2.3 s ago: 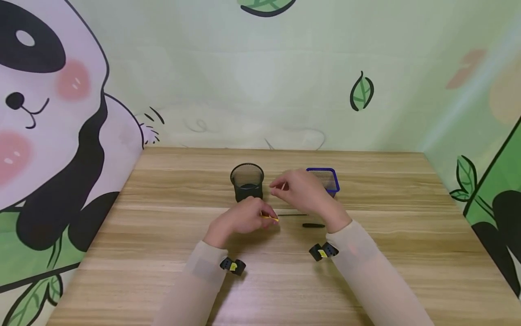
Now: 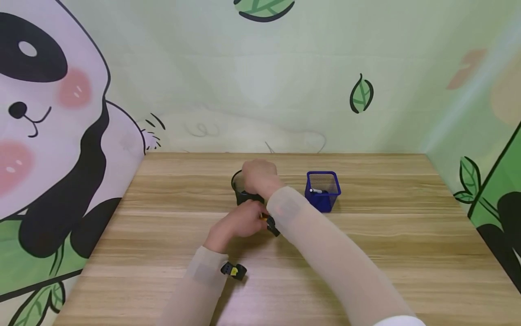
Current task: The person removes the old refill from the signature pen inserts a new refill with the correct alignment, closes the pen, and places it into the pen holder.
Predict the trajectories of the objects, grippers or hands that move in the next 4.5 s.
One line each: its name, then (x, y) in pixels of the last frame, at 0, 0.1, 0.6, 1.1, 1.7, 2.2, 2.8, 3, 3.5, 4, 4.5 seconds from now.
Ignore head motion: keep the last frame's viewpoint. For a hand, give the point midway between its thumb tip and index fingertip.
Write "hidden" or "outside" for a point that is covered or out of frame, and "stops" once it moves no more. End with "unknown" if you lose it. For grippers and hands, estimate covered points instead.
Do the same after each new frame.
thin pen refill: hidden hidden hidden hidden (251, 177) (255, 176) (262, 172) (267, 167) (285, 175) (292, 185) (300, 194)
left hand: (264, 222) (264, 222) (268, 221) (273, 217) (274, 217) (274, 217) (274, 216) (274, 217) (274, 216) stops
right hand: (248, 183) (248, 183) (248, 180) (255, 177) (259, 177) (265, 176) (267, 177) (270, 177) (282, 183) (286, 191) (292, 197)

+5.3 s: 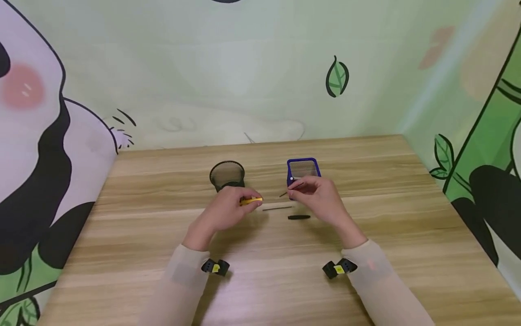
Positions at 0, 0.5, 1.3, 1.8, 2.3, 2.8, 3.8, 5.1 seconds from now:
yellow pen barrel: (252, 200) (250, 203) (255, 201) (257, 203) (259, 204) stops
thin pen refill: (290, 190) (285, 196) (280, 201) (277, 202) (277, 203) stops
left hand: (259, 200) (258, 202) (262, 200) (262, 202) (263, 204) (265, 204) (266, 204) (271, 205)
right hand: (283, 190) (283, 195) (280, 199) (278, 202) (276, 203) stops

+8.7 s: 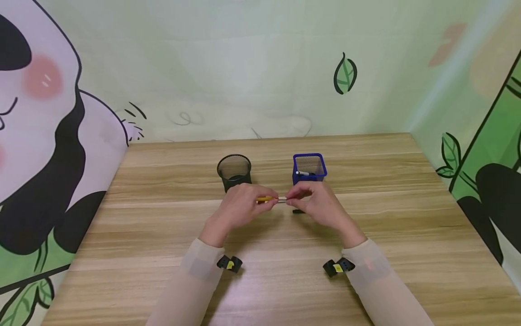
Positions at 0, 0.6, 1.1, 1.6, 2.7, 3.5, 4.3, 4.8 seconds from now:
right hand: (282, 198) (284, 198) (293, 200) (301, 206) (300, 206) (300, 203) stops

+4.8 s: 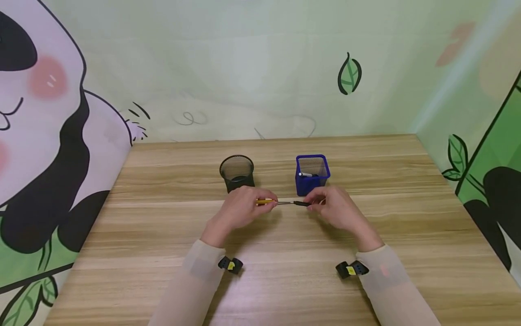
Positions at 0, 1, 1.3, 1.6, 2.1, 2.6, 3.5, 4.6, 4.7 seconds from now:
black pen grip section: (303, 204) (299, 204) (298, 204) (296, 204) (294, 203) (291, 202) (288, 201) stops
right hand: (300, 202) (297, 202) (296, 202) (294, 201) (292, 201) (290, 199) stops

